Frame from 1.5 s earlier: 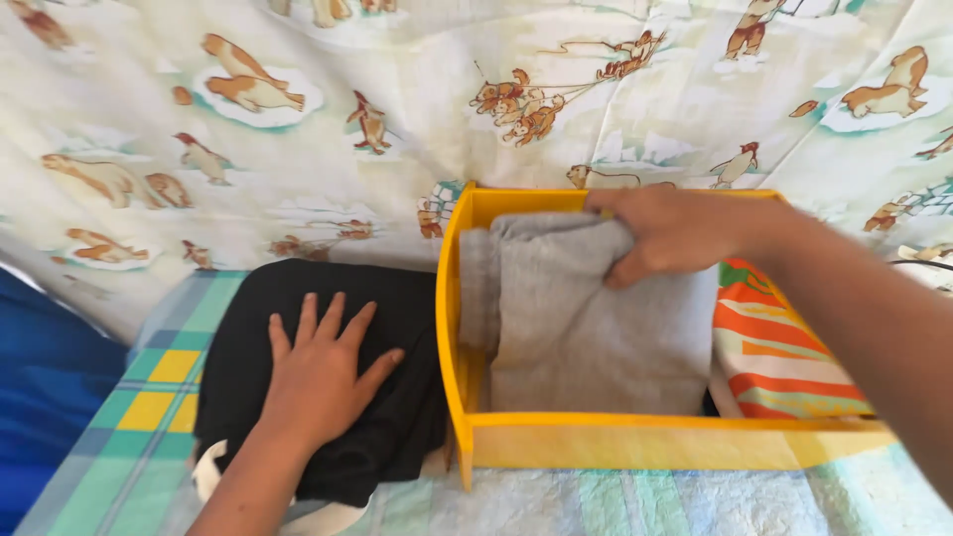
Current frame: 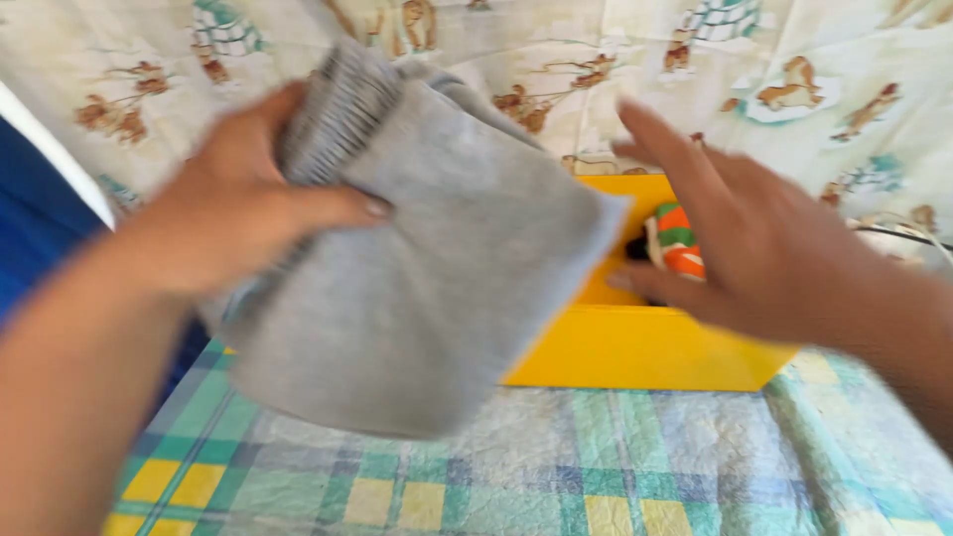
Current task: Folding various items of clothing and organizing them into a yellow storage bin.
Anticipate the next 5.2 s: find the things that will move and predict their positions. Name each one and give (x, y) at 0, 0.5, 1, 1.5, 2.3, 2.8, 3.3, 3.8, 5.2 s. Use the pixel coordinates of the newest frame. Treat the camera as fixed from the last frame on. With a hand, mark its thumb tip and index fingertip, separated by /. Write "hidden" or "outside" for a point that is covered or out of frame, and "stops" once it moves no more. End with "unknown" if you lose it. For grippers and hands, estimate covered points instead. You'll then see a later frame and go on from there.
folded gray sweatpants: (417, 253) (266, 223) (379, 264) (379, 280) (370, 288) stops
orange, green and cream patterned garment: (677, 246) (677, 246) (677, 246) (677, 246) (677, 246) (677, 246) (716, 270) (717, 275) (727, 284)
left hand: (358, 196)/(329, 96) (204, 164)/(172, 132) (342, 278)/(291, 315) (347, 308)/(300, 320) (430, 284)/(382, 243) (439, 288)/(398, 243) (431, 287)/(403, 250) stops
right hand: (629, 304)/(641, 151) (647, 526)/(639, 433) (654, 503)/(645, 435) (657, 503)/(646, 440) (659, 508)/(648, 453) (737, 375)/(736, 354) (630, 255)/(699, 225) (673, 247)/(705, 249) (688, 245)/(702, 234)

